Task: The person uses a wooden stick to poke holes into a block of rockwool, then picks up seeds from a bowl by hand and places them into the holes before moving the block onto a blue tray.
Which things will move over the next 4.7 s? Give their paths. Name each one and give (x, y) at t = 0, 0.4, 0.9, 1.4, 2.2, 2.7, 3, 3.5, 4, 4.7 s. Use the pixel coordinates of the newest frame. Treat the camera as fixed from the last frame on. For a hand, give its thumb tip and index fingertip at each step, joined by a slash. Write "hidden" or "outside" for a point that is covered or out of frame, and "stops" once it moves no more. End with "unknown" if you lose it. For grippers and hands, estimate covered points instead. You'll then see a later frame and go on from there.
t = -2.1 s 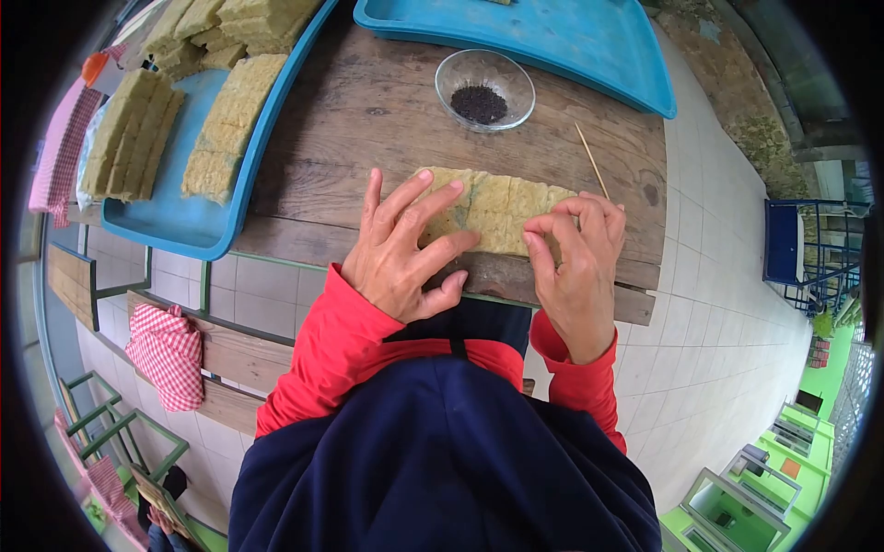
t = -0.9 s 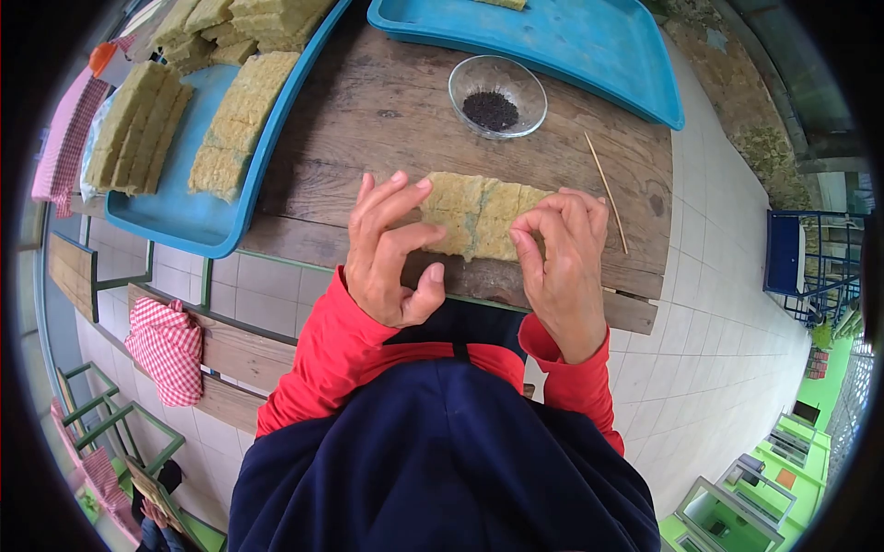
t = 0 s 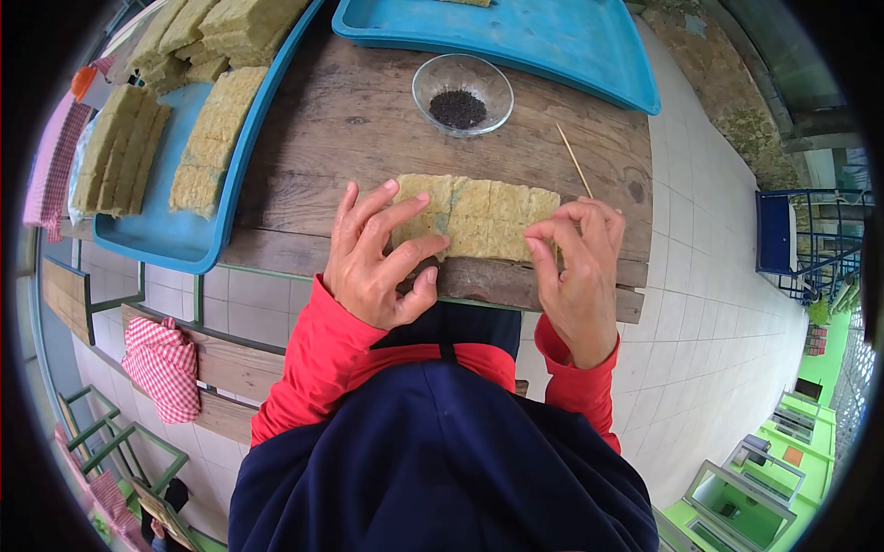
left hand: (422, 268)/(434, 245) (422, 269)/(434, 249) (420, 268)/(433, 245) (427, 267)/(433, 201) (418, 253)/(419, 184) (419, 252)/(420, 189) (421, 253)/(420, 189) (487, 291)/(511, 262) (506, 289)/(526, 263) unknown
right hand: (530, 242)/(535, 236) (511, 239)/(517, 234) (516, 247)/(516, 238) (491, 107)/(494, 103) (547, 159)/(550, 157) (543, 254)/(548, 250) (556, 247)/(560, 246) (558, 243)/(563, 240) (566, 225)/(571, 223) (550, 216)/(554, 213)

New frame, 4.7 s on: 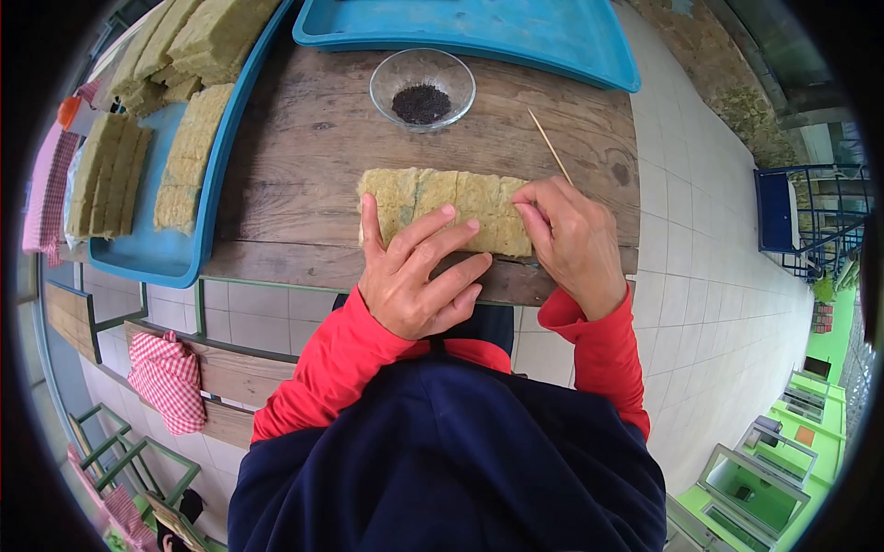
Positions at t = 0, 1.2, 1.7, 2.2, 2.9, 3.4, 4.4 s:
thin wooden stick: (554, 153) (554, 153) (554, 153) (562, 164) (643, 222) (610, 218) (594, 217)
right hand: (523, 205)/(527, 202) (543, 191)/(542, 186) (548, 199)/(548, 196) (576, 191)/(581, 189) (584, 216)/(581, 204) (543, 224)/(544, 220) (533, 227)/(539, 223)

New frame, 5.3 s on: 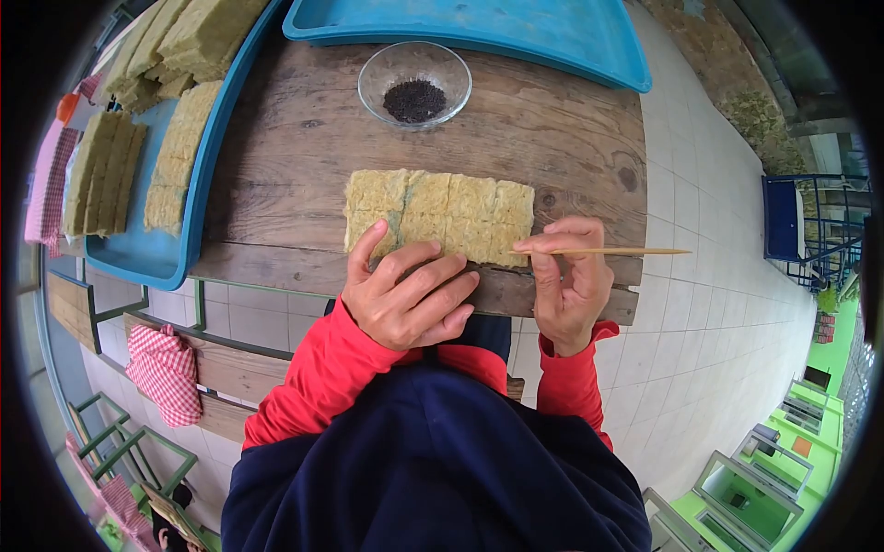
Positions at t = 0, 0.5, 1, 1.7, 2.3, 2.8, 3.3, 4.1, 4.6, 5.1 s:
thin wooden stick: (601, 251) (585, 265) (577, 264) (580, 256) (574, 219) (562, 222) (564, 217) (555, 236) (545, 234) (541, 234)
right hand: (524, 244)/(527, 243) (511, 252)/(515, 246) (508, 252)/(512, 245) (512, 250)/(513, 246) (500, 224)/(501, 220) (494, 225)/(496, 221) (495, 225)/(498, 223) (480, 238)/(476, 234) stops

